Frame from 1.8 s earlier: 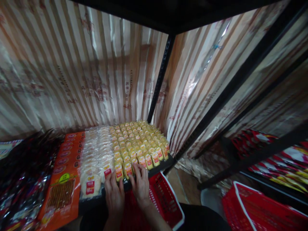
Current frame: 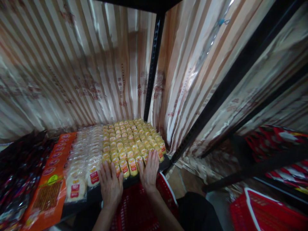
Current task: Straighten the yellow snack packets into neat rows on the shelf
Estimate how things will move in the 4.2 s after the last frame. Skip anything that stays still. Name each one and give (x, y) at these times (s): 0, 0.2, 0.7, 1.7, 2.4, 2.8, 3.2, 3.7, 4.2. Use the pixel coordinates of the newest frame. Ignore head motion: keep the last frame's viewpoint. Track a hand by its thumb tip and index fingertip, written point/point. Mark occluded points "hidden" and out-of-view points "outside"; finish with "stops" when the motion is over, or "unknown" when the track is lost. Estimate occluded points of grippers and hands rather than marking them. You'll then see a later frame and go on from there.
left hand: (120, 173)/(113, 162) (120, 171)/(114, 160) (121, 169)/(115, 157) (125, 171)/(121, 159) (126, 180)/(125, 170) (125, 179)/(124, 167) (122, 181)/(118, 171) (116, 188)/(108, 179) (118, 184)/(110, 175)
right hand: (140, 161)/(151, 152) (136, 160)/(147, 150) (133, 159)/(144, 149) (138, 159)/(145, 149) (151, 158)/(161, 151) (149, 157)/(160, 150) (151, 161)/(162, 152) (143, 175)/(151, 163) (131, 171)/(142, 159)

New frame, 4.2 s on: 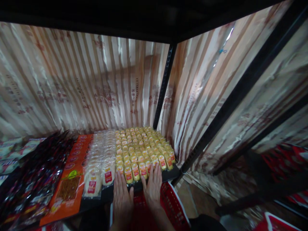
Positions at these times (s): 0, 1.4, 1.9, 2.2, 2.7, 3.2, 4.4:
left hand: (130, 187)/(124, 176) (130, 187)/(124, 177) (126, 186)/(119, 176) (122, 186)/(117, 174) (120, 184)/(120, 172) (122, 185)/(120, 175) outside
right hand: (142, 176)/(153, 165) (146, 177)/(156, 167) (148, 177)/(157, 166) (148, 177)/(156, 166) (147, 176)/(156, 166) (148, 177)/(157, 166) outside/(104, 226)

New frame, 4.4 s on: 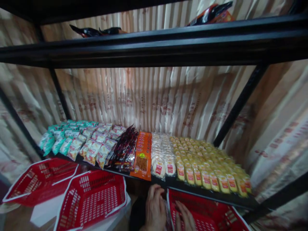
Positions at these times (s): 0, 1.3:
left hand: (159, 198)/(164, 192) (73, 227)/(74, 222)
right hand: (175, 215)/(174, 203) outside

